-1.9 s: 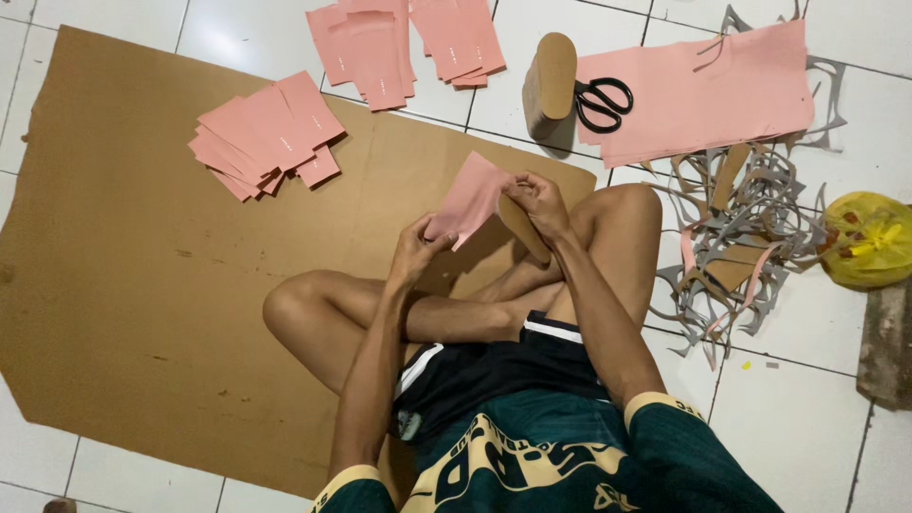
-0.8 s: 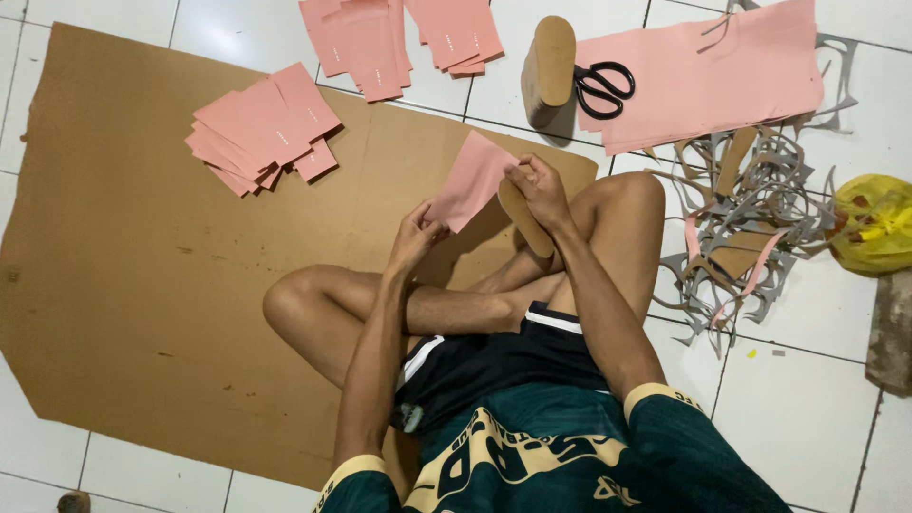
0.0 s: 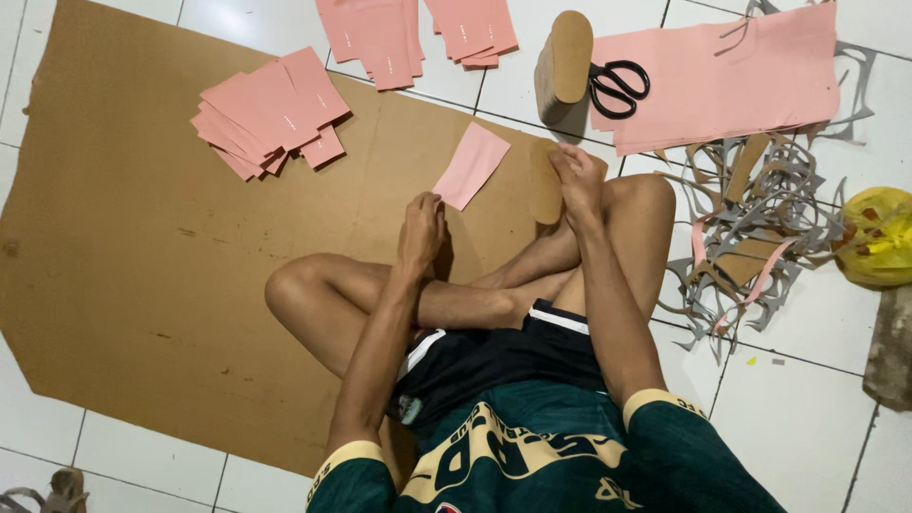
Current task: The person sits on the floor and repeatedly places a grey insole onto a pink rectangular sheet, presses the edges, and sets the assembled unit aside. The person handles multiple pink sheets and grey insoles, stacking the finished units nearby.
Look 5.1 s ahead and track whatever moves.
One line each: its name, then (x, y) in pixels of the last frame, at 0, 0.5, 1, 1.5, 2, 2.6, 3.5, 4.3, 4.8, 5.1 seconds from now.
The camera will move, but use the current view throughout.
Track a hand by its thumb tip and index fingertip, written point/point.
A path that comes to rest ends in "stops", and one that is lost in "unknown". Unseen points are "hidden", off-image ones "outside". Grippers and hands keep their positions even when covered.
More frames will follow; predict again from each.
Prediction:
pink rectangular sheet: (472, 165) (458, 182) (510, 223) (468, 193) (452, 182) stops
grey insole with brown backing: (546, 181) (510, 171) (513, 166) (509, 162) (484, 176) (479, 180) (509, 182) (509, 200) (508, 203) (507, 207)
left hand: (440, 208)/(437, 194) (448, 232)/(442, 199) (504, 259)/(504, 248) (445, 206)/(440, 193) (465, 195)/(464, 180) (474, 192)/(466, 186) (415, 166)/(426, 170) (459, 186)/(456, 189) (460, 202)/(456, 191) (457, 199)/(455, 194)
right hand: (557, 149)/(556, 147) (522, 169)/(527, 159) (529, 164)/(556, 151) (529, 166)/(540, 156) (530, 200)/(528, 187) (518, 209)/(518, 177) (543, 194)/(540, 186) (539, 195)/(533, 197) (539, 200)/(536, 203) (536, 204)/(533, 207)

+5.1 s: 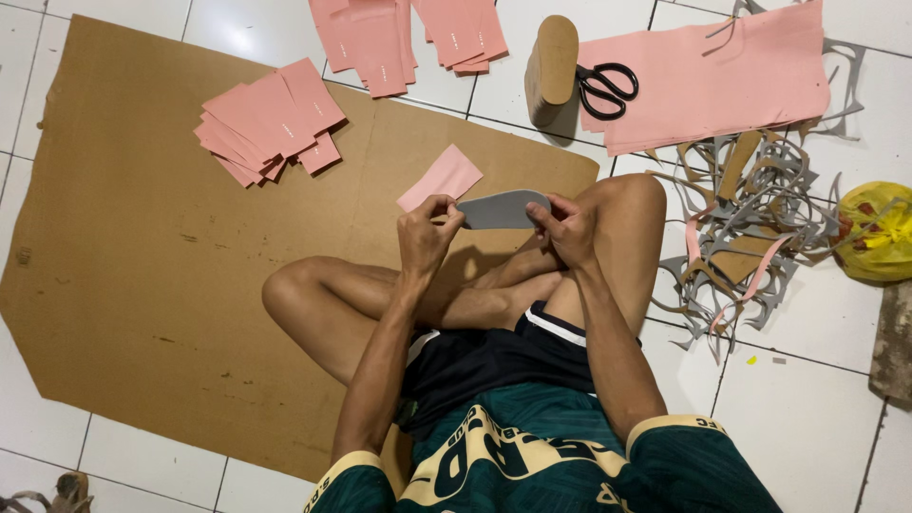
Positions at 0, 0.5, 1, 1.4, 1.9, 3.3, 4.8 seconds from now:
pink rectangular sheet: (440, 178) (440, 178) (440, 178) (442, 183) (454, 183) (460, 177) (460, 177)
grey insole with brown backing: (503, 211) (504, 212) (514, 199) (541, 149) (543, 178) (468, 176) (469, 176)
left hand: (453, 204)/(452, 198) (457, 208)/(454, 205) (446, 225)/(441, 234) (420, 212)/(403, 187) (418, 193)/(422, 182) (446, 239)/(437, 199) (448, 237)/(439, 200)
right hand: (532, 207)/(529, 211) (531, 208)/(529, 213) (546, 198)/(545, 189) (553, 199)/(560, 172) (570, 182)/(566, 176) (482, 167)/(491, 158) (481, 167)/(491, 159)

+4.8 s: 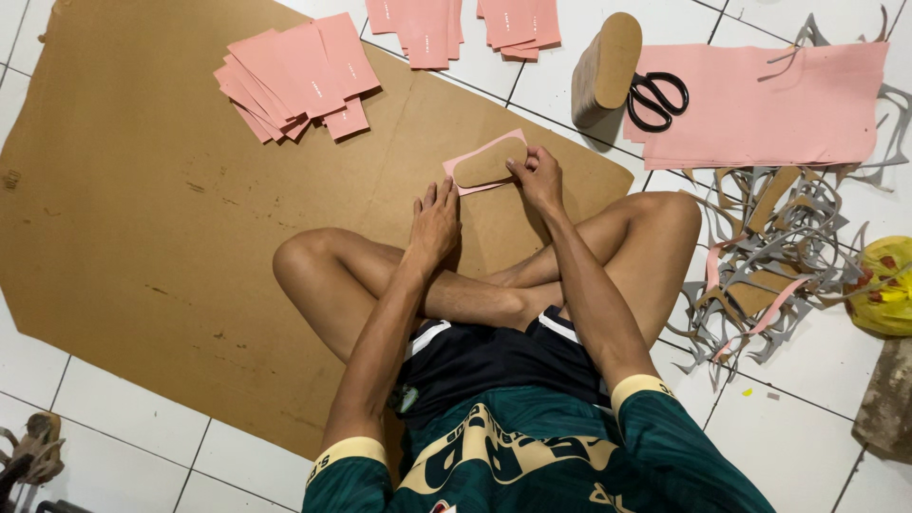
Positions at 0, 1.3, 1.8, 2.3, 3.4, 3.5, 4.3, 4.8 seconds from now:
pink rectangular sheet: (483, 161) (483, 161) (483, 161) (483, 161) (508, 164) (507, 155) (540, 23) (539, 17)
grey insole with brown backing: (490, 162) (488, 163) (485, 163) (486, 167) hidden hidden (542, 27) (540, 30)
left hand: (458, 221)/(454, 182) (456, 221)/(452, 183) (454, 226)/(453, 182) (451, 226)/(452, 186) (470, 192)/(472, 183) (472, 194)/(473, 186) (494, 134)/(494, 139) (494, 131)/(495, 140)
right hand: (505, 156)/(515, 148) (503, 157)/(513, 151) (510, 154)/(517, 150) (512, 158)/(524, 152) (561, 144)/(565, 133) (563, 140)/(573, 124) (578, 17)/outside (549, 33)/outside

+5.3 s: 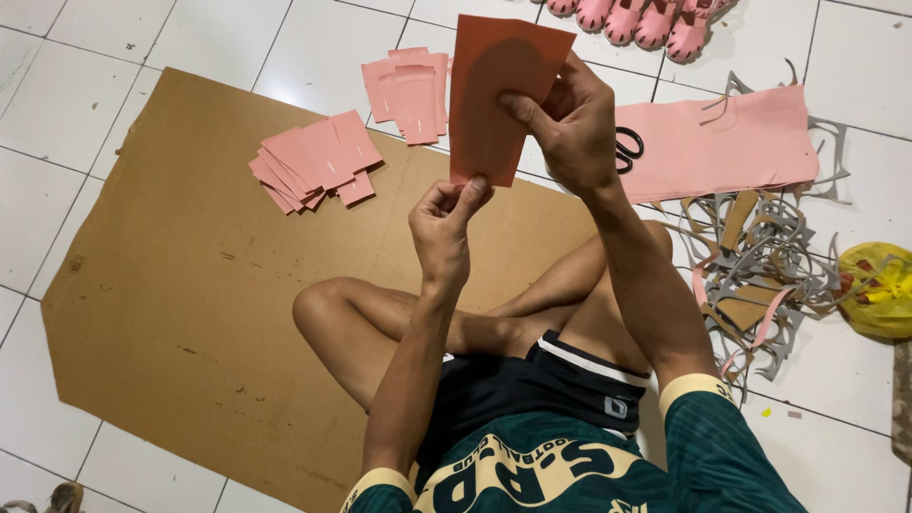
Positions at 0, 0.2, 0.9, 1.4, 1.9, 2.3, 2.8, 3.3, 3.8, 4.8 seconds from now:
pink rectangular sheet: (500, 97) (502, 93) (502, 104) (495, 126) (482, 227) (482, 227) (484, 236) (466, 223) (471, 216) (471, 216)
left hand: (476, 183)/(479, 191) (478, 186)/(479, 191) (474, 179)/(453, 152) (454, 172)/(459, 166) (484, 296)/(466, 254) (489, 319)/(481, 276) (505, 313)/(481, 268) (466, 248)/(447, 227) (455, 250)/(447, 226) (478, 291)/(461, 253)
right hand: (505, 99)/(515, 60) (509, 95)/(516, 57) (510, 107)/(515, 57) (524, 101)/(517, 90) (500, 234)/(522, 208) (461, 283)/(468, 245) (489, 193)/(485, 183) (517, 216)/(517, 204) (445, 285)/(458, 235) (468, 200)/(500, 167)

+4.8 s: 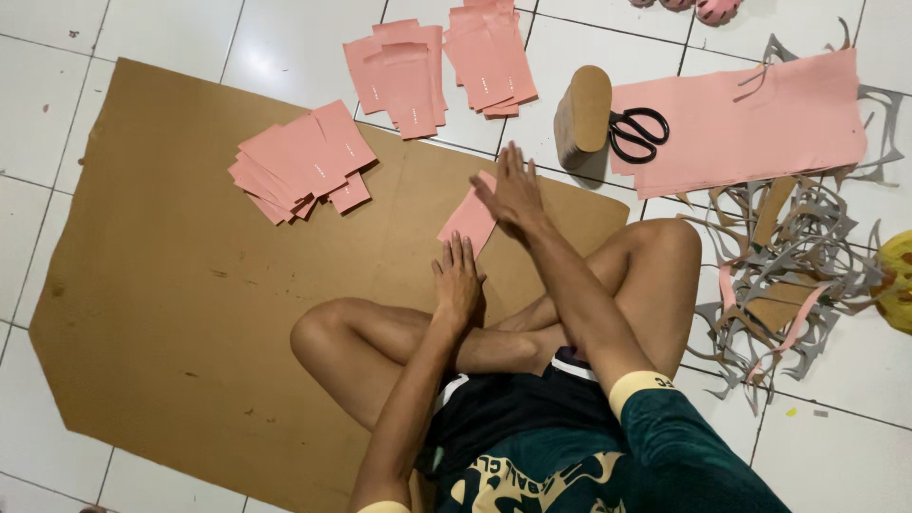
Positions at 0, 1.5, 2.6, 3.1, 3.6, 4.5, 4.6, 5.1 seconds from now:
pink rectangular sheet: (472, 218) (467, 210) (504, 248) (492, 253) (492, 246) (448, 229) (448, 226) (464, 224)
left hand: (484, 276)/(464, 238) (452, 228)/(458, 226) (487, 251)/(485, 251) (475, 239)/(476, 248) (484, 244)/(480, 238) (432, 219)/(441, 223) (428, 216)/(438, 220) (435, 215)/(453, 233)
right hand: (470, 185)/(503, 145) (490, 241)/(487, 239) (510, 218)/(511, 211) (504, 224)/(497, 220) (507, 208)/(499, 205) (715, 197)/(721, 170) (755, 192)/(724, 167) (653, 280)/(617, 263)

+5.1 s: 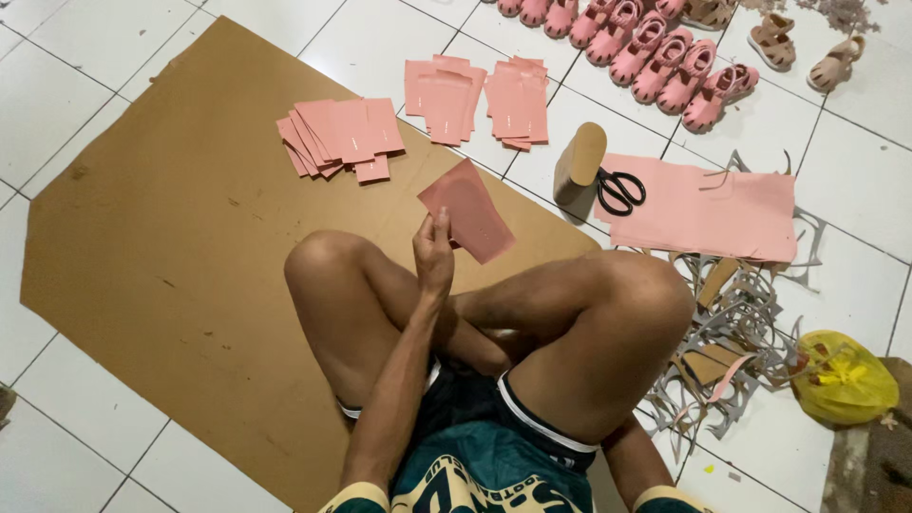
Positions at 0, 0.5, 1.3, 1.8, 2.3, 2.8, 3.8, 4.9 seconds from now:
pink rectangular sheet: (467, 211) (476, 160) (480, 164) (498, 190) (509, 206) (325, 105) (369, 128) (369, 128)
grey insole with brown backing: hidden (479, 165) (480, 167) (498, 194) (509, 209) (328, 109) hidden hidden
left hand: (441, 210)/(451, 233) (444, 139)/(459, 167) (463, 212)/(469, 217) (473, 231)/(473, 234) (477, 243)/(482, 241) (340, 171)/(337, 169) (472, 346)/(444, 306) (460, 173)/(444, 156)
right hand: (612, 326)/(584, 307) (606, 242)/(593, 227) (495, 223)/(494, 220) (524, 209)/(497, 229) (509, 228)/(508, 233) (524, 269)/(513, 257) (605, 478)/(634, 386) (558, 215)/(594, 193)

